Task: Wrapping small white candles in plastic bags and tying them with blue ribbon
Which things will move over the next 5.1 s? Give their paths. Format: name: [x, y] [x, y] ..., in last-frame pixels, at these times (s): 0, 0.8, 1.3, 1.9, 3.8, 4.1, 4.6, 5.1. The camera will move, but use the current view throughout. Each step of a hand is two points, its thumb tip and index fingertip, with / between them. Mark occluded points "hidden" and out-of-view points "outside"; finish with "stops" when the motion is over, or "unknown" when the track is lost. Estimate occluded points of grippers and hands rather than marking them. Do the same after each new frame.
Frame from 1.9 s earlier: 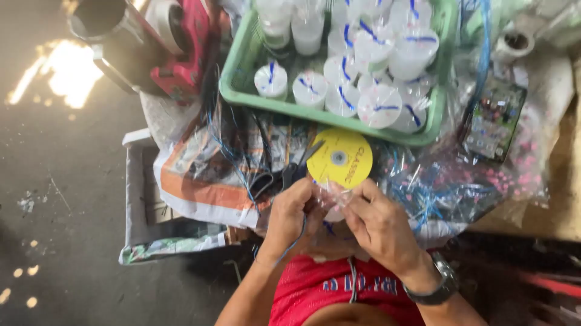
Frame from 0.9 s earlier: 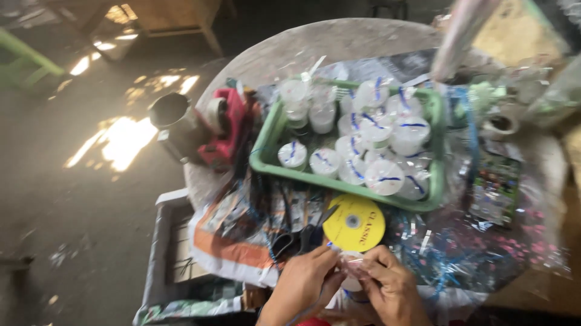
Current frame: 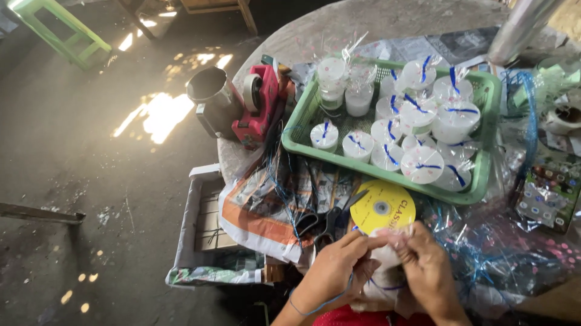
white candle in dotted plastic bag: [386, 257] [398, 293] [397, 269] [388, 297] [375, 243] [386, 251] [382, 242] [383, 242]
thin light-blue tying string: [323, 303] hidden hidden hidden hidden [388, 260] [386, 250] [375, 235]
left hand: [375, 257]/[385, 248] [402, 243]/[382, 234] [399, 240]/[377, 236] [404, 272]/[409, 271] [353, 275]/[346, 283] [385, 289]/[381, 296] [389, 281]/[380, 286] [353, 236]/[350, 238]
right hand: [394, 241]/[384, 234] [394, 310]/[396, 292] [428, 273]/[417, 261] [431, 283]/[413, 280] [381, 251]/[383, 251] [390, 240]/[390, 241] [395, 248]/[383, 237] [387, 239]/[383, 235]

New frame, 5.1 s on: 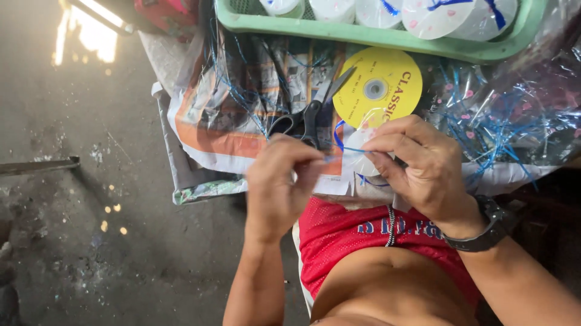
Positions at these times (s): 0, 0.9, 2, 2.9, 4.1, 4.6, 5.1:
white candle in dotted plastic bag: [365, 154] [375, 167] [373, 167] [379, 164] stops
thin light-blue tying string: [352, 150] [386, 176] [377, 158] [369, 148] [396, 192] [378, 153] [382, 161]
left hand: [319, 161]/[317, 163] [367, 149]/[366, 147] [373, 159]/[366, 165] [347, 121]/[331, 114] [359, 140]/[358, 138] [370, 147]/[368, 145] [375, 152]/[380, 150]
right hand: [370, 151]/[366, 145] [361, 147]/[377, 147] [375, 164]/[387, 157] [413, 210]/[404, 197] [380, 163]/[379, 158] [394, 155]/[389, 145] [395, 160]/[393, 152]

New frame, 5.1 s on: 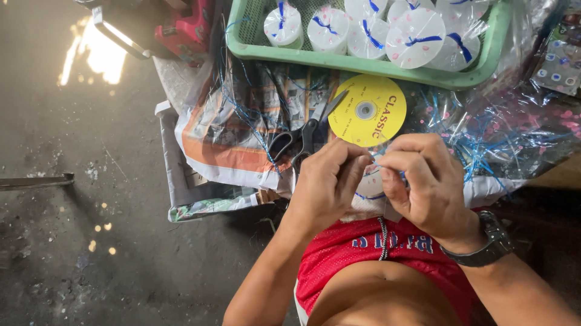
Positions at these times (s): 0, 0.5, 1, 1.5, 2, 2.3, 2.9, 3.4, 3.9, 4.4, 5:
black-handled scissors: [309, 132] [309, 132] [309, 132] [309, 132] [305, 131] [296, 128] [335, 219] [355, 225] [359, 221] [291, 172] [299, 137]
thin light-blue tying string: [374, 167] [384, 181] [387, 178] [375, 180] [390, 174] [399, 172] [415, 163] [391, 175] [392, 174] hidden hidden
dark blue satin ribbon: [365, 197] [365, 197] [365, 197] [365, 197] [365, 197] [365, 197] [365, 197] [365, 197] [365, 197] [365, 197] [347, 163]
left hand: [368, 159]/[372, 157] [377, 167]/[381, 175] [373, 167]/[373, 167] [331, 166]/[323, 172] [291, 154]/[288, 131] [286, 159]/[289, 120] [323, 266]/[347, 214] [350, 268]/[363, 234] [356, 262]/[366, 229] [297, 191]/[285, 175] [397, 213]/[407, 189]
right hand: [385, 165]/[383, 160] [394, 157]/[397, 152] [403, 178]/[396, 185] [403, 192]/[404, 192] [393, 176]/[377, 182] [404, 175]/[385, 185] [416, 168]/[397, 179] [419, 165]/[404, 177] [421, 163]/[407, 179] unknown

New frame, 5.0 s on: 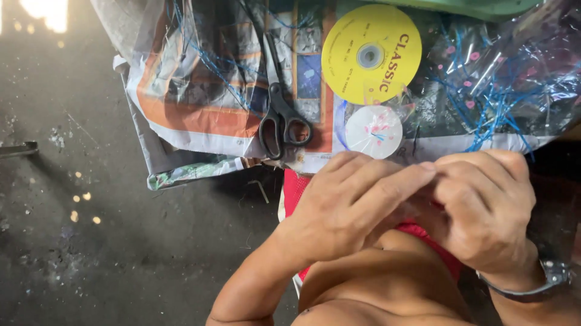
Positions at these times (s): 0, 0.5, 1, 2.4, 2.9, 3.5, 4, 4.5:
white candle in dotted plastic bag: [374, 132] [374, 132] [374, 132] [374, 132] [393, 136] [402, 130] [400, 126] [397, 130]
yellow CLASSIC ribbon spool: [370, 56] [370, 56] [364, 58] [370, 59] [372, 58] [368, 64] [367, 59] [352, 71]
dark blue satin ribbon: [327, 122] [326, 102] [377, 104] [386, 140] [400, 133] [410, 132] [407, 131] [405, 145]
left hand: [408, 200]/[423, 170] [317, 119]/[321, 118] [357, 112]/[366, 99] [372, 153]/[370, 151] [411, 129]/[392, 121] [395, 129]/[393, 139] [386, 146]/[378, 149] [381, 170]/[373, 166]
right hand: [403, 192]/[431, 189] [412, 165]/[425, 127] [392, 161]/[390, 117] [417, 144]/[408, 141] [414, 136]/[415, 131] [429, 121]/[418, 119] [425, 123]/[427, 120] [431, 124]/[428, 101]

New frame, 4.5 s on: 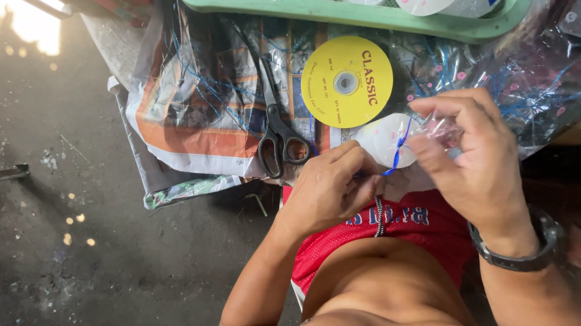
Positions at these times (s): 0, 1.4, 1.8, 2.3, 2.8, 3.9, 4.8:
black-handled scissors: [274, 120] [280, 161] [356, 204] [391, 214] [398, 197] [343, 138] [314, 118]
dark blue satin ribbon: [398, 156] [376, 175] [391, 168] [397, 169] [394, 167] [371, 176] [371, 176]
left hand: [375, 180]/[368, 177] [279, 203]/[273, 152] [356, 262]/[365, 207] [398, 262]/[399, 209] [399, 237]/[404, 199] [301, 162]/[320, 125] [211, 120]/[217, 119]
right hand: [420, 136]/[417, 113] [415, 171]/[462, 114] [429, 148]/[432, 149] [442, 155]/[450, 142] [448, 155]/[458, 140] [451, 140]/[432, 140] [457, 181]/[447, 147]

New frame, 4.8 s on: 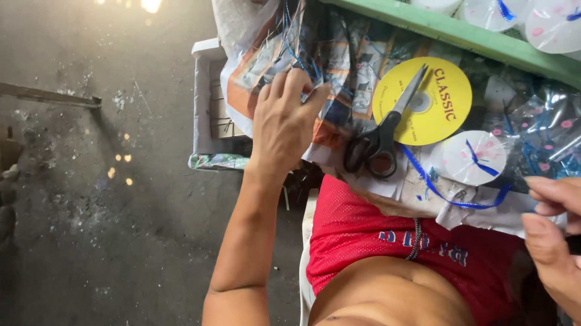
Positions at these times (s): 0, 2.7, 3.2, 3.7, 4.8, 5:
white candle in dotted plastic bag: hidden hidden [494, 164] [490, 168] [482, 166] [492, 172]
thin light-blue tying string: hidden [342, 147] [305, 98] hidden hidden hidden
left hand: [311, 94]/[317, 94] [341, 118]/[350, 118] [355, 85]/[360, 88] [456, 197]/[465, 130] [481, 162]/[480, 162] [477, 170]/[469, 162]

